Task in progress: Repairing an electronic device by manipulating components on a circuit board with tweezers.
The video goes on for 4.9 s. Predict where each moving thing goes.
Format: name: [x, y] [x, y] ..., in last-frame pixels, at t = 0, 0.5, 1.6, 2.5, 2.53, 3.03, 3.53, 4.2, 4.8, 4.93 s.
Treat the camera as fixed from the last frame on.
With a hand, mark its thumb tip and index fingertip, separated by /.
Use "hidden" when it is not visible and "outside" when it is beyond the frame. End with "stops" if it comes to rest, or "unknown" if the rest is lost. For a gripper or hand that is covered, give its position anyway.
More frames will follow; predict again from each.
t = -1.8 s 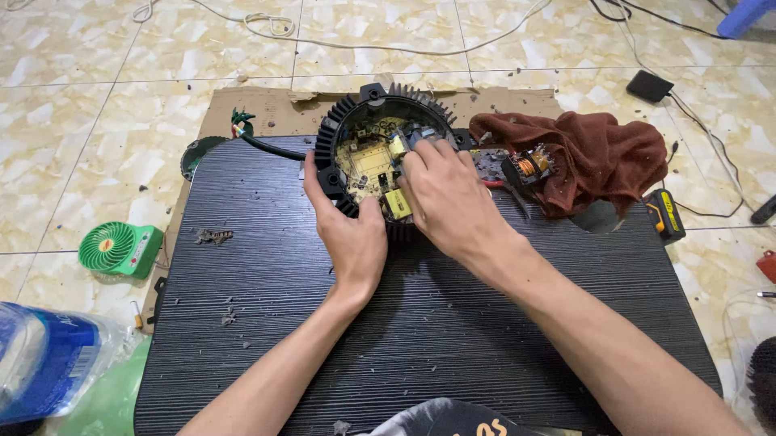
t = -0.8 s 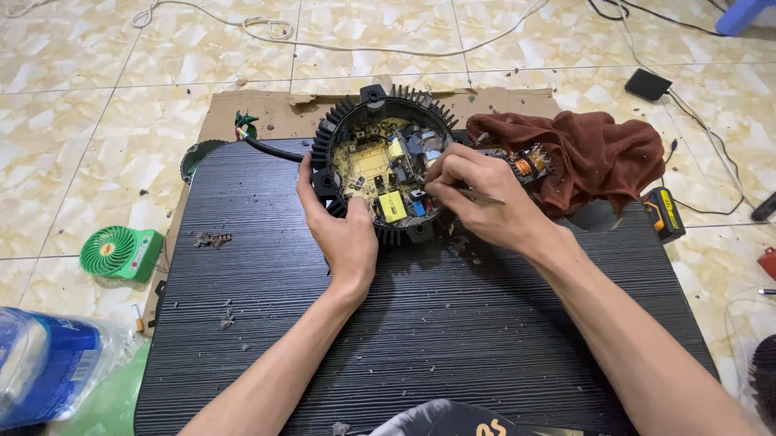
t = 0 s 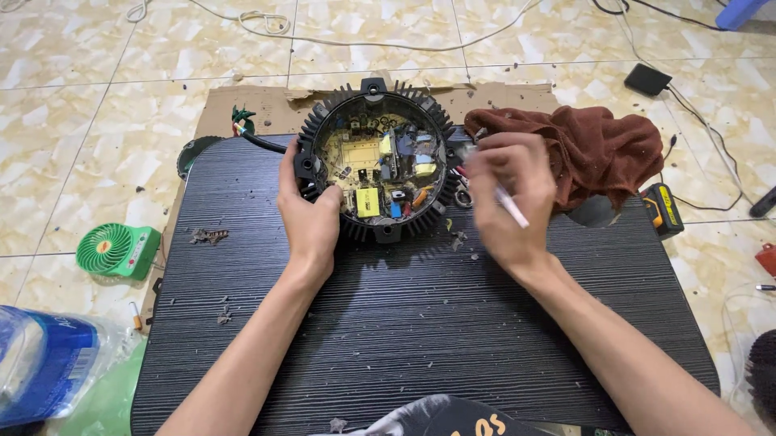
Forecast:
metal tweezers: [502, 197] [438, 189] [429, 190] [435, 197] [437, 195] [429, 186] [458, 187] [479, 186] [433, 179] [431, 180]
right hand: [473, 154]/[476, 157] [405, 165]/[424, 177] [396, 164]/[412, 173] [413, 166]/[415, 189] [414, 166]/[416, 189] [398, 165]/[423, 177] [421, 161]/[439, 177] [451, 150]/[471, 163] [404, 162]/[424, 168] [403, 163]/[419, 169]

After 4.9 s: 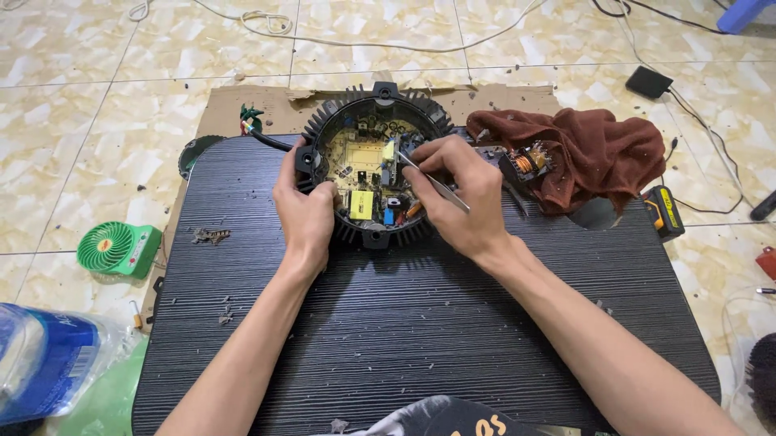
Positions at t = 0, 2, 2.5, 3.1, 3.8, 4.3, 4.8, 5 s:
metal tweezers: [434, 182] [423, 190] [431, 179] [444, 184] [445, 193] [449, 198] [456, 203] [458, 204]
right hand: [407, 165]/[423, 171] [412, 161]/[408, 181] [415, 159]/[413, 174] [418, 164]/[429, 185] [417, 171]/[418, 170] [418, 174]/[407, 163] [424, 178]/[406, 175] [425, 179]/[410, 178]

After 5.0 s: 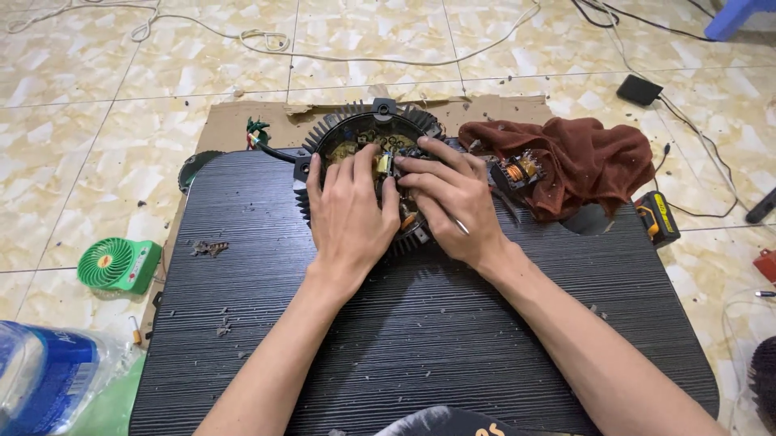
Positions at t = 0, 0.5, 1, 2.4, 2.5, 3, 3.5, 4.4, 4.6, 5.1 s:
metal tweezers: [447, 212] [444, 215] [436, 216] [447, 210] [448, 213] [444, 212] [439, 214] [441, 199] [457, 191] [439, 195]
left hand: [389, 182]/[376, 150] [386, 182]/[376, 154] [389, 184]/[378, 162] [393, 199]/[399, 181] [394, 210]/[402, 180] [403, 211]/[405, 177] [403, 214]/[408, 181] [399, 191]/[386, 172] [401, 185]/[383, 159] [402, 185]/[385, 157]
right hand: [414, 188]/[400, 188] [413, 189]/[397, 185] [416, 194]/[394, 179] [415, 190]/[399, 169] [416, 189]/[398, 167] [418, 193]/[402, 167] [417, 192]/[401, 168] [423, 182]/[427, 165] [432, 175]/[442, 173] [411, 184]/[433, 189]

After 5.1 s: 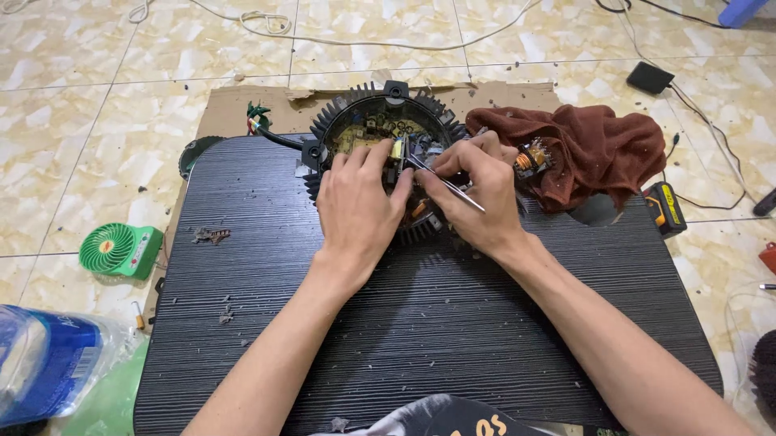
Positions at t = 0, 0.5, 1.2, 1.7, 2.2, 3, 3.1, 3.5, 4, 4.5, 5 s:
metal tweezers: [446, 183] [444, 185] [444, 182] [444, 182] [443, 181] [443, 182] [443, 182] [448, 189] [512, 179] [486, 187] [478, 194]
left hand: [408, 173]/[390, 143] [403, 170]/[392, 143] [401, 169]/[390, 142] [402, 166]/[391, 142] [402, 167]/[391, 142] [402, 169]/[391, 143] [402, 169]/[391, 143] [405, 170]/[391, 144] [404, 170]/[388, 146] [415, 166]/[398, 137] [420, 160]/[418, 160]
right hand: [417, 171]/[441, 177] [420, 170]/[440, 184] [422, 167]/[437, 185] [423, 164]/[434, 182] [424, 161]/[436, 180] [426, 162]/[437, 183] [427, 163]/[438, 185] [429, 164]/[440, 189] [497, 147]/[502, 167] [458, 167]/[478, 167] [448, 176]/[464, 172]

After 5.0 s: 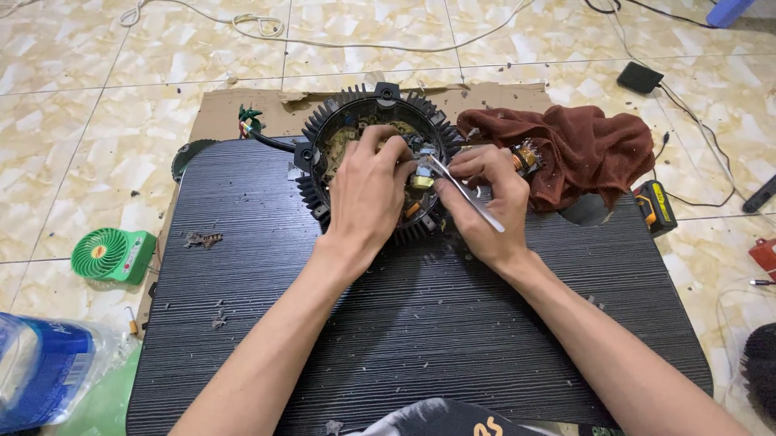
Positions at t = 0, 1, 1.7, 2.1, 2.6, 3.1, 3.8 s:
round black finned housing with circuit board: [377, 161] [377, 163] [376, 164] [376, 164] [374, 163] [364, 164] [367, 177]
metal tweezers: [467, 195] [460, 199] [456, 199] [456, 199] [460, 192] [456, 181] [450, 206]
dark gray block component: [407, 149] [404, 153] [300, 149] [278, 156] hidden hidden [287, 155]
left hand: [410, 161]/[408, 161] [388, 151]/[394, 143] [283, 148]/[281, 140] [279, 164]/[264, 146] [327, 176]/[304, 129] [324, 169]/[309, 127] [326, 163]/[309, 134]
right hand: [437, 177]/[453, 173] [433, 176]/[443, 174] [428, 178]/[439, 181] [427, 180]/[438, 180] [428, 174]/[440, 169] [424, 166]/[438, 154] [416, 189]/[431, 180]

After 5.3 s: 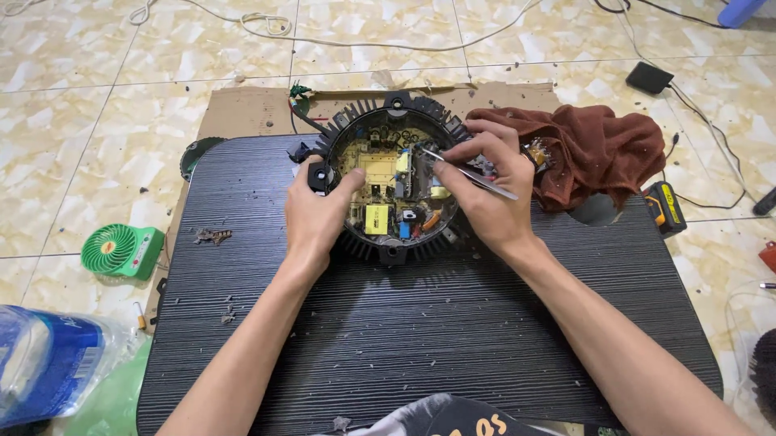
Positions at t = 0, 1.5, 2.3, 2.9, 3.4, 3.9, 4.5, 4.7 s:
metal tweezers: [470, 174] [466, 180] [425, 190] [427, 190] stops
left hand: [357, 175]/[315, 160] [344, 186]/[316, 150] [342, 183]/[307, 152] [303, 203]/[302, 200] unknown
right hand: [438, 163]/[451, 154] [448, 180]/[447, 177] [417, 205]/[412, 194] [418, 204]/[412, 192] [421, 202]/[416, 191] stops

